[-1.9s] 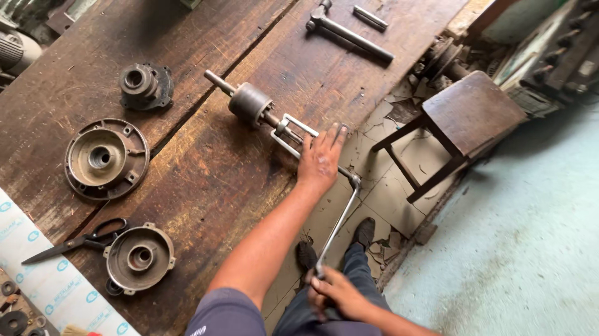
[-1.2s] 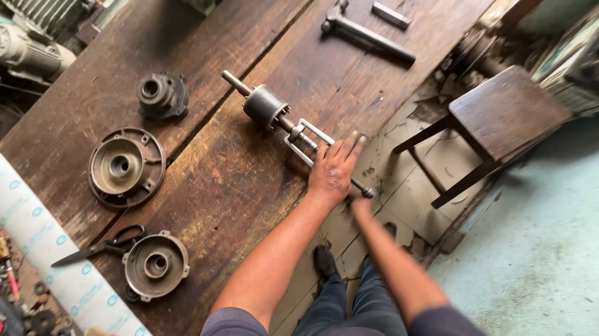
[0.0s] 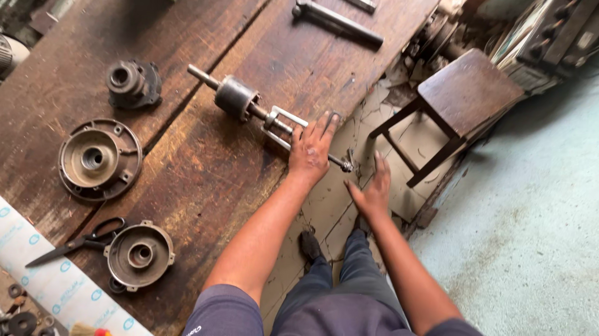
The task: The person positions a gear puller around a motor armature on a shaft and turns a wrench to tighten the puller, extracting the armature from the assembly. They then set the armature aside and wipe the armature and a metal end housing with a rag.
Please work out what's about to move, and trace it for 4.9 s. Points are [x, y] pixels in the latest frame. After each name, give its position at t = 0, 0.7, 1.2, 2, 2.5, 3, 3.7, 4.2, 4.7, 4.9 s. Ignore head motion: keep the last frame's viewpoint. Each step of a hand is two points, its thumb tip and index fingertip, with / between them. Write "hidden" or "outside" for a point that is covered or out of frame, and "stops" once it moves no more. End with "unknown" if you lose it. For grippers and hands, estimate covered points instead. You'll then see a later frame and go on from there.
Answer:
metal gear puller: [298, 137] [299, 136] [300, 136] [302, 135] [299, 135] [298, 139] [300, 143] [297, 145] [312, 200] [326, 260]
steel ring wrench: [354, 166] [336, 212] [369, 141] [377, 184] [328, 192] [372, 141] [341, 202] [318, 45] [307, 55] [310, 52]
motor armature with shaft: [236, 97] [236, 97] [236, 97] [236, 97] [236, 97] [236, 97] [236, 97] [236, 97] [300, 24] [291, 36]
small ball bearing: [271, 119] [271, 119] [271, 119] [271, 119] [271, 119] [271, 119] [271, 119] [271, 119] [320, 65] [316, 68]
left hand: [321, 149]/[333, 115] [319, 148]/[334, 114] [320, 150]/[336, 116] [321, 149]/[338, 115] [317, 151]/[336, 117] [319, 150]/[337, 115] [315, 152]/[334, 118] [299, 174]/[301, 139] [321, 221]/[312, 197] [338, 273]/[321, 253]
right hand: [345, 181]/[370, 155] [334, 230]/[346, 201] [373, 117]/[386, 109] [352, 202]/[355, 174] [303, 199]/[300, 204] [357, 159]/[364, 138] [328, 198]/[324, 201] [316, 73]/[325, 61] stops

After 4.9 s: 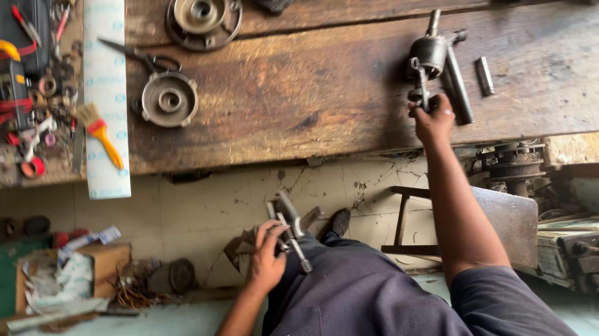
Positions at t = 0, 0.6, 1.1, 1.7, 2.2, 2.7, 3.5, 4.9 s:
metal gear puller: [287, 230] [280, 166] outside outside outside stops
steel ring wrench: [422, 86] [408, 90] [409, 116] [406, 133] [387, 136] [369, 133] [306, 196] hidden
motor armature with shaft: [428, 56] [402, 55] [407, 34] [422, 36] [415, 47] [328, 80] [318, 70] [333, 63]
small ball bearing: [418, 96] [408, 96] hidden hidden [402, 101] [324, 122] [329, 121] [329, 125]
left hand: [284, 249]/[287, 224] [273, 191]/[286, 172] outside outside [384, 86]/[366, 65] [310, 98]/[298, 68] [332, 92]/[331, 78] [320, 112]/[331, 91]
right hand: [410, 100]/[423, 102] [402, 104]/[419, 99] [406, 128]/[421, 122] [405, 146]/[422, 134] [380, 139]/[383, 126] [373, 150]/[369, 135] [310, 202]/[302, 200] [334, 158]/[328, 125]

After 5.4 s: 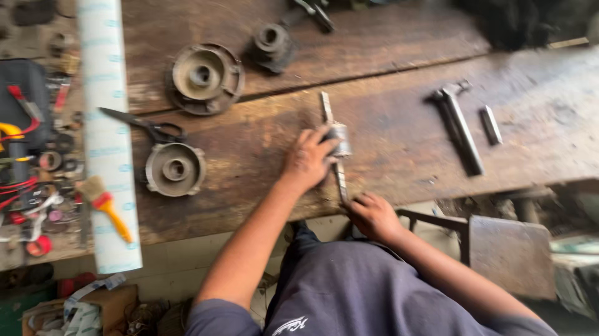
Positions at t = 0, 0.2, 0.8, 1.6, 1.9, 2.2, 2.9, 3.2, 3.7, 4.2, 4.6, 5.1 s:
motor armature with shaft: [334, 141] [340, 140] [351, 134] [319, 150] [293, 156] [274, 158] [296, 149] [303, 146] [308, 156] [323, 151] [318, 158] [316, 155]
small ball bearing: [347, 206] [341, 207] [149, 146] stops
black frayed rag: [515, 21] [515, 21] [515, 21] [515, 21] [515, 21] [515, 21] [515, 21] [515, 21] [515, 21] [515, 21] [526, 6] outside
left hand: [334, 160]/[338, 141] [336, 161]/[339, 141] [334, 175]/[334, 146] [309, 166]/[298, 142] [298, 165]/[273, 143] [281, 167]/[251, 147] [302, 162]/[280, 135] [317, 160]/[291, 134] [304, 179]/[293, 134] [328, 172]/[322, 133] [326, 179]/[312, 132] [325, 175]/[301, 137]
right hand: [349, 215]/[345, 205] [340, 213]/[332, 196] [152, 148]/[148, 139] [410, 186]/[408, 175] [433, 164]/[438, 153] [440, 151]/[448, 132] [406, 160]/[411, 150] [353, 196]/[349, 180] [352, 171]/[345, 154] [447, 108]/[459, 99] [490, 35]/[506, 30] [513, 8]/[515, 1]

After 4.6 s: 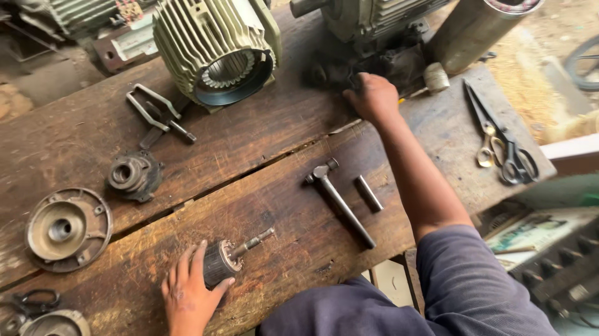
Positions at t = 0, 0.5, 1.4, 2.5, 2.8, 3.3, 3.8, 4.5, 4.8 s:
motor armature with shaft: [218, 262] [215, 261] [239, 244] [214, 282] stops
black frayed rag: [360, 75] [299, 129] [286, 213] [236, 245] [252, 246] [251, 251] [250, 272] [254, 269] [240, 279]
left hand: [233, 281]/[204, 238] [229, 279]/[192, 248] [246, 271]/[227, 226] [223, 306]/[203, 263] [229, 315]/[204, 268] [228, 310]/[206, 265] stops
right hand: [350, 93]/[362, 87] [320, 113]/[320, 104] [273, 244]/[270, 226] [251, 296]/[235, 267] [249, 289]/[248, 270] [246, 282]/[245, 265] [239, 289]/[233, 268] [250, 286]/[234, 264] [279, 259]/[252, 261]

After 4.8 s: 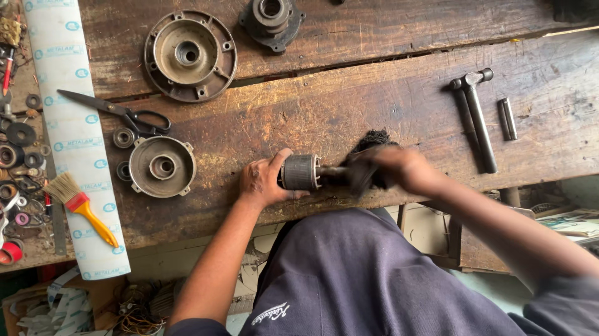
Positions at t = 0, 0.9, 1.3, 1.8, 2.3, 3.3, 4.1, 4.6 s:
motor armature with shaft: [299, 173] [303, 175] [303, 174] [301, 177] [300, 178] [302, 172] [307, 163] [314, 147]
black frayed rag: [370, 161] [359, 152] [360, 155] [351, 181] [351, 182] [295, 142] [277, 134] [466, 127]
left hand: [307, 196]/[290, 152] [311, 194]/[292, 151] [311, 195]/[291, 151] [309, 199]/[289, 153] [308, 199]/[288, 153] [300, 194]/[283, 171] [304, 184]/[284, 165] [325, 179]/[282, 151]
right hand: [384, 161]/[359, 155] [334, 183]/[323, 162] [326, 176]/[334, 166] [325, 180]/[334, 172] [334, 188]/[344, 169] [310, 192]/[299, 159] [308, 147]/[309, 134] [473, 146]/[474, 119]

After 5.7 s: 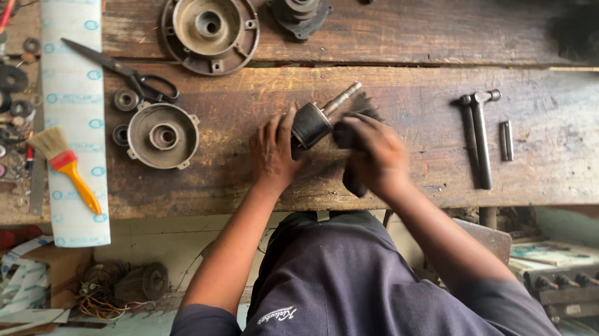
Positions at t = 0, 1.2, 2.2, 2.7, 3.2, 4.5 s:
motor armature with shaft: [310, 126] [310, 124] [314, 129] [312, 130] [308, 140] [301, 163]
black frayed rag: [358, 140] [357, 141] [378, 128] [377, 130] [366, 144] [351, 180]
left hand: [307, 154]/[287, 112] [311, 151]/[286, 141] [315, 152]/[321, 108] [313, 156]/[319, 111] [302, 161]/[315, 119] [291, 180]/[307, 160]
right hand: [350, 153]/[344, 127] [367, 129]/[372, 108] [343, 146]/[342, 123] [334, 145]/[336, 126] [326, 141]/[332, 134] [323, 172]/[326, 165]

